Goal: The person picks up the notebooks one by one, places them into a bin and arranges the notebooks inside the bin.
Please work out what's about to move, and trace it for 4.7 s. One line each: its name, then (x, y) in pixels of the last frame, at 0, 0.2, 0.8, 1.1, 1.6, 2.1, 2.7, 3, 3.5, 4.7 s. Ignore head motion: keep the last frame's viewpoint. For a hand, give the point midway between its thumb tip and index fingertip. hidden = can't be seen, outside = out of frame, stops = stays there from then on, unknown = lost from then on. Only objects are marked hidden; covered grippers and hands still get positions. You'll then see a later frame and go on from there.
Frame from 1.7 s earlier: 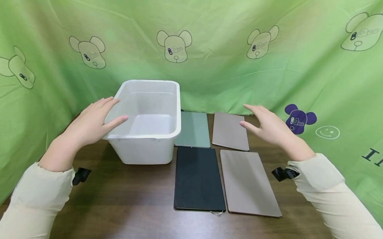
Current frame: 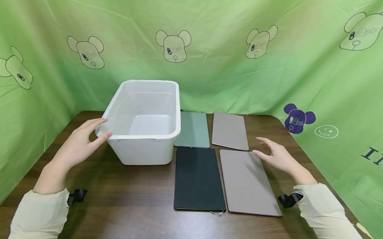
taupe notebook: (248, 182) (248, 182) (248, 182) (248, 182) (248, 182) (248, 181) (248, 179) (248, 178) (248, 173) (249, 156)
right hand: (265, 144) (265, 149) (264, 159) (263, 161) (262, 162) (262, 163) (266, 160) (268, 157) (268, 150) (275, 135)

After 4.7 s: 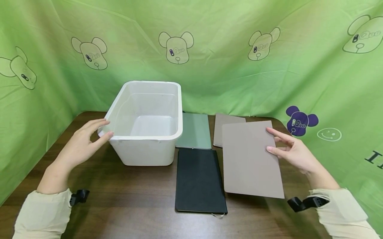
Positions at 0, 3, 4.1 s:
taupe notebook: (251, 158) (234, 128) (228, 121)
right hand: (278, 137) (266, 111) (262, 103)

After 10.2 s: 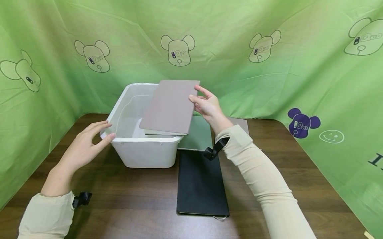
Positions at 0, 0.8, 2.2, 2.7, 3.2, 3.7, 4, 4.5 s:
taupe notebook: (172, 106) (165, 109) (157, 113) (157, 115) (154, 115) (157, 131) stops
right hand: (202, 91) (194, 93) (183, 95) (181, 96) (178, 98) (184, 99) (187, 98) (197, 106)

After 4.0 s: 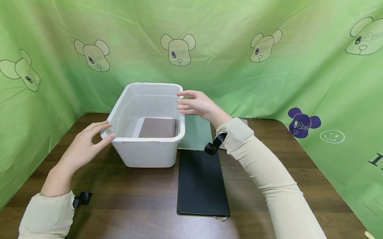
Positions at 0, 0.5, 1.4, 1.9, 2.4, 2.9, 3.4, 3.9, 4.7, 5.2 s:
right hand: (188, 98) (198, 107) (223, 126) (231, 136) (231, 149) (231, 153) (229, 157) (226, 158) (222, 158) (223, 162)

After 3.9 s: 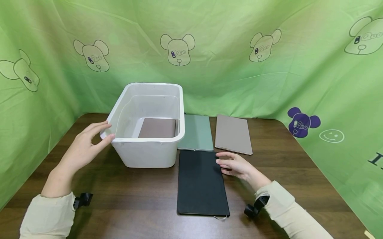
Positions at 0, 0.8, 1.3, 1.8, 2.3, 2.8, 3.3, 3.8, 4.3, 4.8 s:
black notebook: (202, 182) (197, 183) (197, 183) (197, 183) (198, 181) (200, 177) (202, 174) (204, 169) (205, 165) (206, 161)
right hand: (226, 158) (222, 158) (223, 162) (222, 163) (221, 161) (225, 157) (226, 155) (229, 150) (231, 147) (232, 144)

